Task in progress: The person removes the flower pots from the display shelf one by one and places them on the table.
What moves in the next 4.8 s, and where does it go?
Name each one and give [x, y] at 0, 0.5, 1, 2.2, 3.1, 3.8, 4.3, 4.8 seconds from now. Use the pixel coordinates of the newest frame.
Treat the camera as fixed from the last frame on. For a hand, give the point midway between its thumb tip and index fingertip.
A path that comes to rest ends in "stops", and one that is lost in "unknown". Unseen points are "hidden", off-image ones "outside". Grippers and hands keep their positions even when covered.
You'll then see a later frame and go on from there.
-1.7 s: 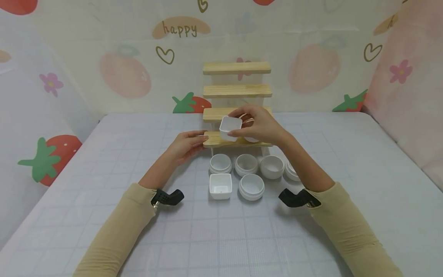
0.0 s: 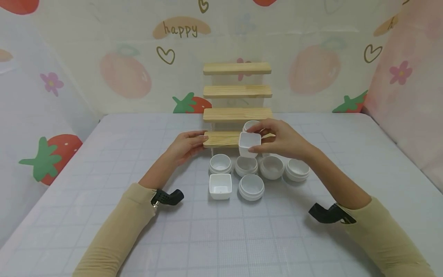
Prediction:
white square flower pot: [249, 145] [257, 149] [266, 156] [279, 176] [278, 184] stops
right hand: [246, 142] [252, 146] [260, 153] [271, 171] [270, 179] [269, 182] [270, 183] [271, 176]

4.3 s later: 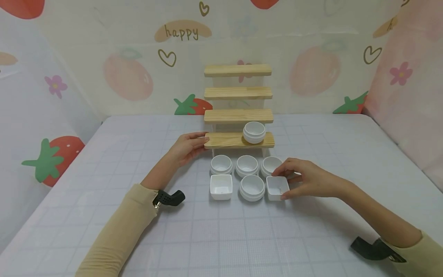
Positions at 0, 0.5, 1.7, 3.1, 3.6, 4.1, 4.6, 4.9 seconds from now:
right hand: [270, 183] [271, 177] [261, 136] [255, 127] [253, 130] stops

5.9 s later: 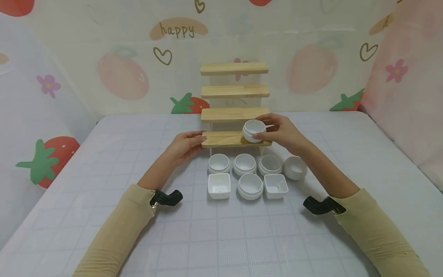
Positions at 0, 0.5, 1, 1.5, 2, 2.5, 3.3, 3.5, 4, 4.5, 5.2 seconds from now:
white round flower pot: [254, 131] [255, 131] [258, 131] [263, 134] [270, 138] [278, 142] [292, 155] [296, 159] [304, 170] [309, 183] [304, 188]
right hand: [250, 129] [250, 130] [253, 129] [257, 132] [264, 135] [271, 140] [285, 151] [288, 155] [297, 166] [302, 177] [295, 183]

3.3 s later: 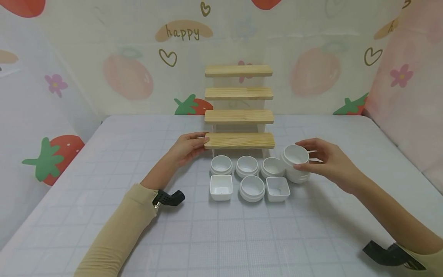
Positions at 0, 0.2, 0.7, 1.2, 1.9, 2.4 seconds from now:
white round flower pot: [295, 158] [299, 162] [307, 173] [312, 186] [306, 192] [305, 191]
right hand: [288, 154] [291, 158] [299, 169] [305, 180] [298, 186] [297, 186]

